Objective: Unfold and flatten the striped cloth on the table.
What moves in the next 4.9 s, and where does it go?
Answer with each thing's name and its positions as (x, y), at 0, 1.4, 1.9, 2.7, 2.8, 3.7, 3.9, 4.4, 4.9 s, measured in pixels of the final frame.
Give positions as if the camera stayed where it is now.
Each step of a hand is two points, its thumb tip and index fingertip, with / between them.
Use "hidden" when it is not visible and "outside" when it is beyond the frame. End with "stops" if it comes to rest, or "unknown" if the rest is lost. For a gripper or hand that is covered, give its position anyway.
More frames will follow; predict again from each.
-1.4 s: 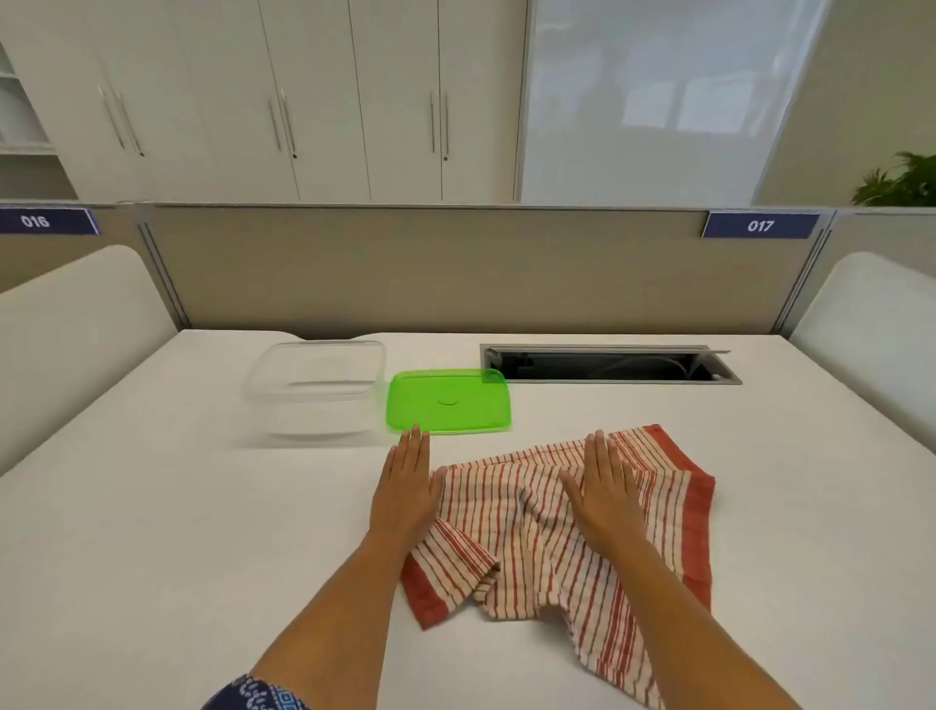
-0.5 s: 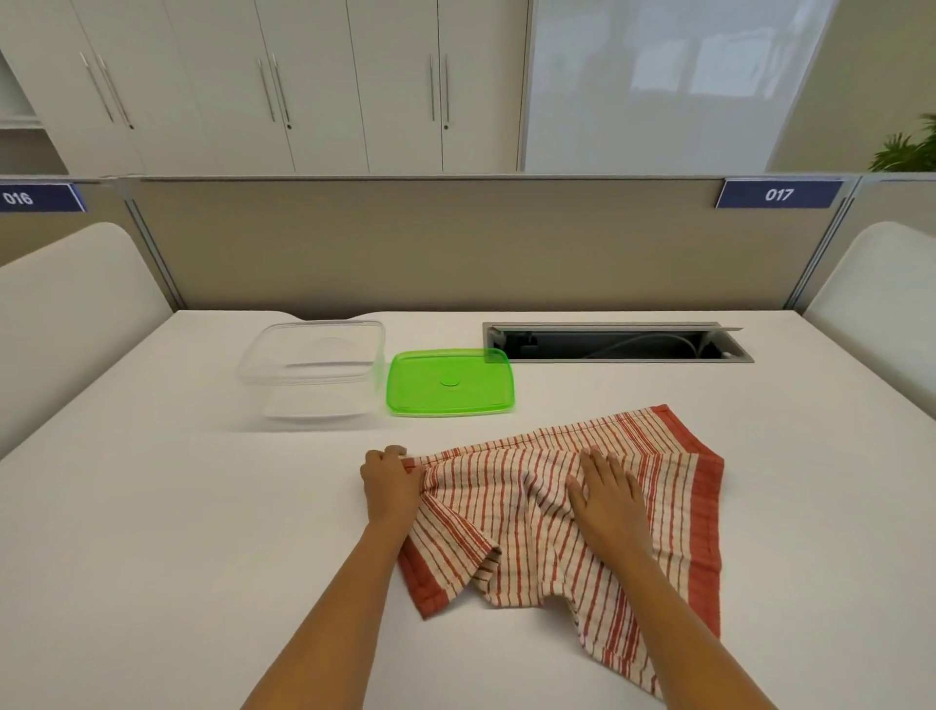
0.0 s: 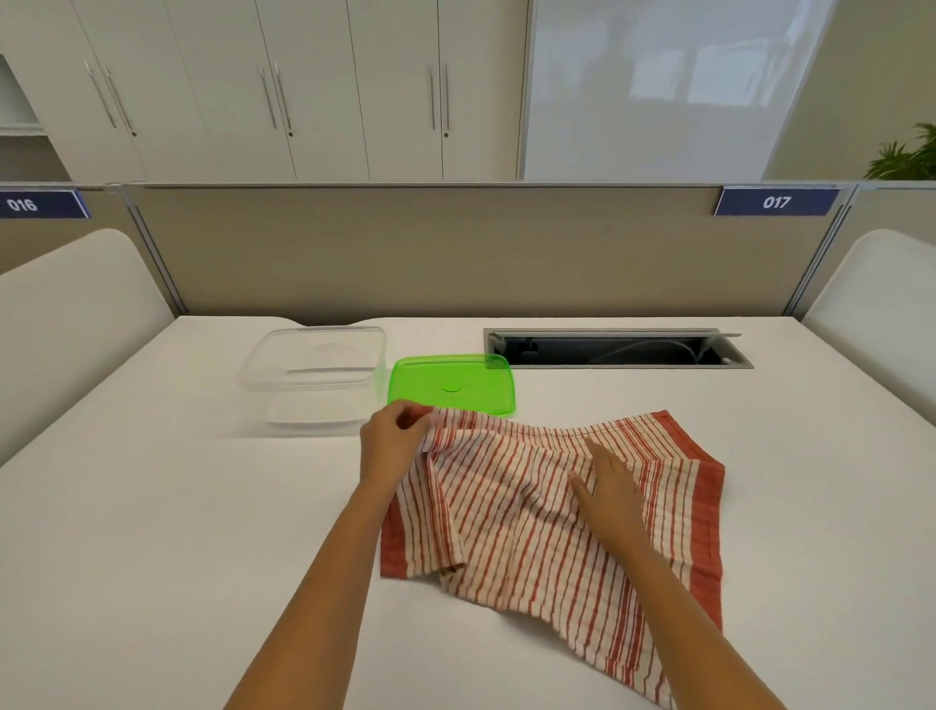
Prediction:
red and white striped cloth: (548, 520) (505, 449) (510, 495) (504, 507) (505, 506) (510, 504) (488, 487) (502, 442) (548, 442)
left hand: (434, 414)/(428, 413) (266, 272)/(280, 273) (436, 284)/(439, 278) (495, 302)/(517, 293) (498, 301)/(518, 292) (496, 292)/(508, 280) (459, 259)/(478, 255) (427, 216)/(452, 213) (511, 284)/(515, 256)
right hand: (572, 470)/(588, 440) (759, 307)/(756, 296) (571, 313)/(571, 298) (522, 300)/(513, 275) (527, 292)/(515, 264) (523, 297)/(521, 264) (523, 343)/(519, 328) (597, 250)/(617, 197) (588, 150)/(587, 156)

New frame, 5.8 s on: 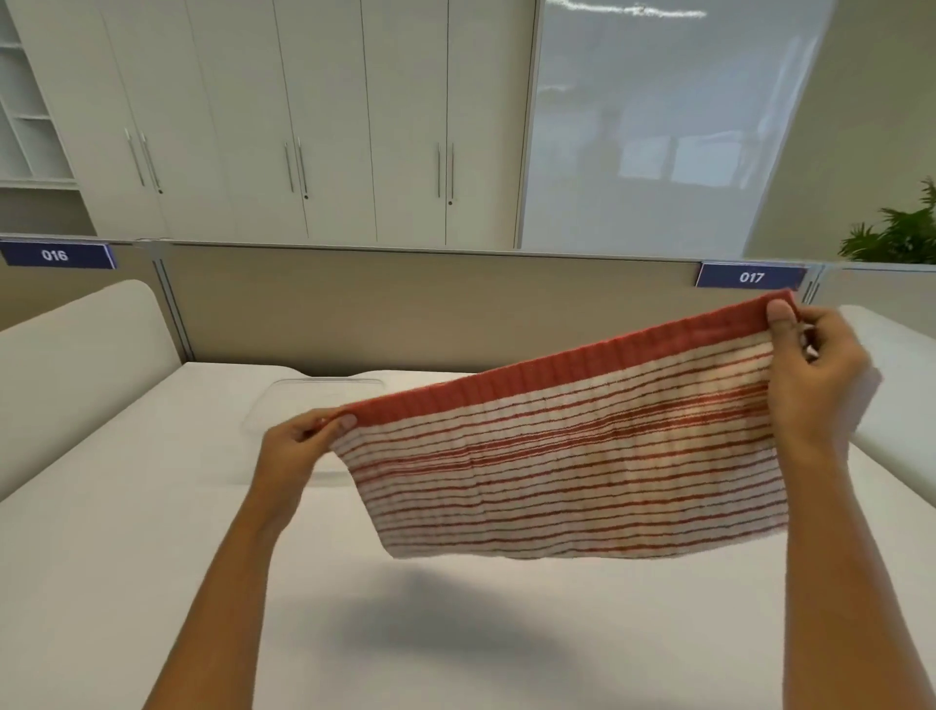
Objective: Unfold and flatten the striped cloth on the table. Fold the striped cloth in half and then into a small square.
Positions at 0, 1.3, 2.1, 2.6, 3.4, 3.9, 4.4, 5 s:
red and white striped cloth: (585, 454) (506, 583) (496, 579) (467, 589) (427, 586) (424, 583) (428, 583) (460, 584)
left hand: (352, 421)/(358, 411) (344, 520)/(349, 523) (404, 484)/(411, 489) (467, 493)/(464, 480) (351, 532)/(356, 518) (363, 518)/(375, 479) (352, 537)/(340, 514) (432, 504)/(385, 427)
right hand: (788, 295)/(776, 306) (665, 544)/(665, 548) (577, 475)/(577, 470) (514, 503)/(501, 500) (498, 556)/(504, 529) (462, 562)/(466, 522) (486, 563)/(504, 527) (486, 505)/(468, 491)

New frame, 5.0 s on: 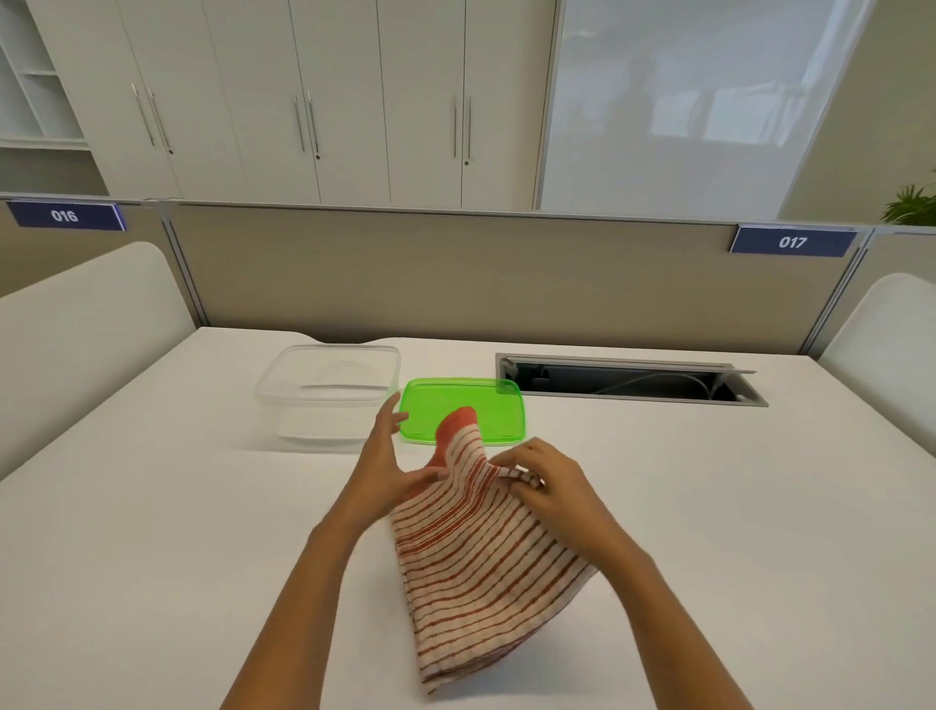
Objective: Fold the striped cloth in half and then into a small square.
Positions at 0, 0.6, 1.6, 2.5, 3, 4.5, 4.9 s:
red and white striped cloth: (475, 556) (493, 482) (525, 508) (518, 516) (512, 542) (505, 541) (505, 541)
left hand: (448, 476)/(400, 396) (463, 408)/(479, 405) (441, 456)/(472, 473) (424, 485)/(443, 472) (420, 497)/(425, 513) (468, 523)/(464, 487) (430, 516)/(394, 497)
right hand: (503, 478)/(485, 463) (546, 474)/(543, 457) (589, 427)/(571, 431) (606, 478)/(596, 471) (600, 496)/(595, 511) (544, 532)/(555, 493) (579, 528)/(600, 501)

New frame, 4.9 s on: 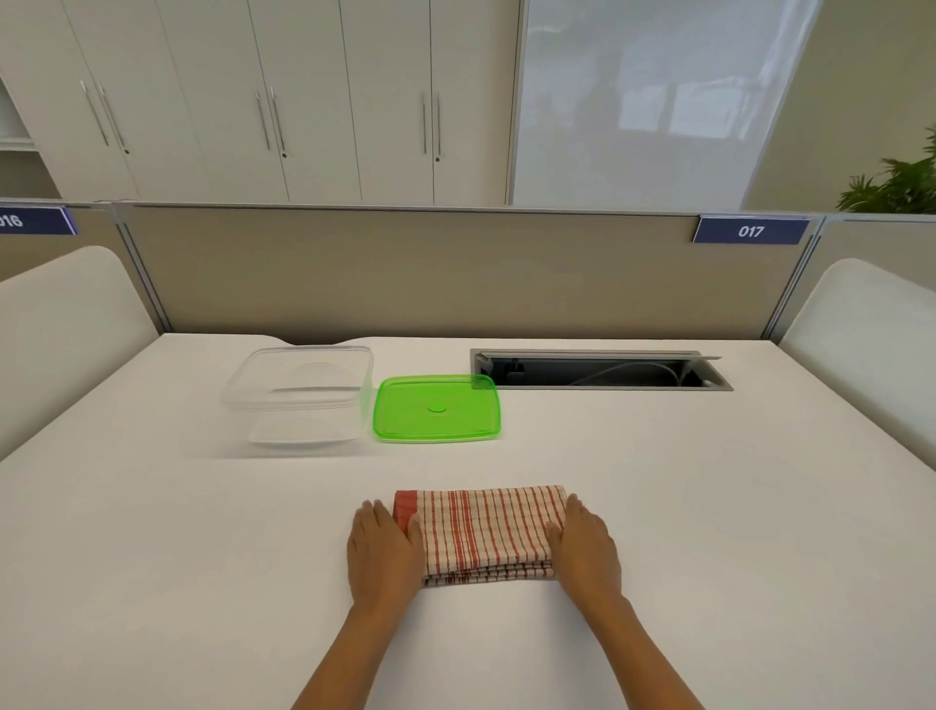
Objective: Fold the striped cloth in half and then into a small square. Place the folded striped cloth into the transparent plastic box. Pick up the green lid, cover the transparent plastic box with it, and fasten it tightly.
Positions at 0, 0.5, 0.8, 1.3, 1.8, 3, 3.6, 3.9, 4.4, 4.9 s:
red and white striped cloth: (481, 534) (483, 532) (472, 525) (433, 486) (361, 383) (306, 388) (299, 381) stops
green plastic lid: (437, 408) (437, 408) (437, 408) (437, 408) (437, 408) (437, 408) (437, 408) (437, 408) (436, 404) (418, 369)
left hand: (407, 515)/(370, 497) (402, 503)/(395, 501) (385, 485)/(381, 486) (366, 466)/(350, 451) (282, 388)/(285, 355) (288, 388)/(280, 387) (284, 365)/(284, 366) (300, 383)/(298, 377) (309, 395)/(307, 384) (344, 370)/(346, 366)
right hand: (554, 517)/(575, 490) (533, 519)/(540, 504) (513, 531)/(533, 498) (494, 479)/(485, 468) (419, 395)/(413, 384) (340, 383)/(337, 384) (390, 358)/(378, 350) (439, 416)/(435, 404) (463, 428)/(454, 425) (433, 326)/(435, 310)

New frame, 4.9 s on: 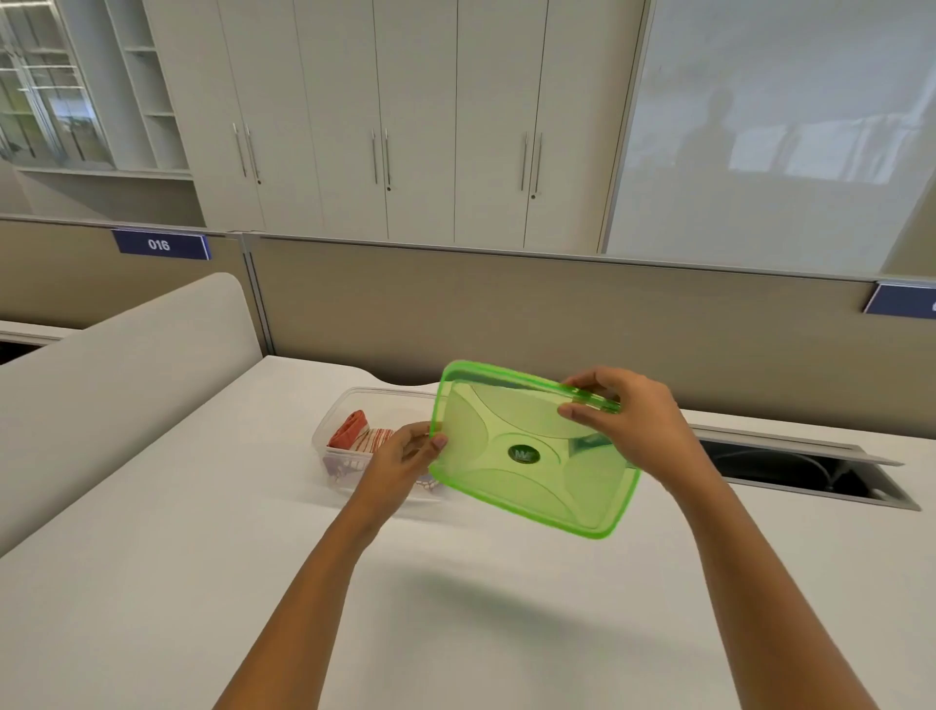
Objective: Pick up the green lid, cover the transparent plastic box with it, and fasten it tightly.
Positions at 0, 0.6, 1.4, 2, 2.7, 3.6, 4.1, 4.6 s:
green plastic lid: (529, 451) (447, 428) (393, 427) stops
left hand: (443, 437)/(444, 430) (361, 401)/(369, 428) (313, 412)/(318, 413) (315, 398)/(325, 422) (341, 387)/(337, 400) (343, 392)/(340, 404) (338, 390)/(347, 388) (336, 385)/(338, 391)
right hand: (557, 406)/(559, 385) (513, 442)/(535, 414) (445, 439)/(464, 419) (456, 412)/(476, 412) (460, 402)/(457, 418) (458, 410)/(456, 413) (463, 408)/(461, 400) (458, 404)/(452, 418)

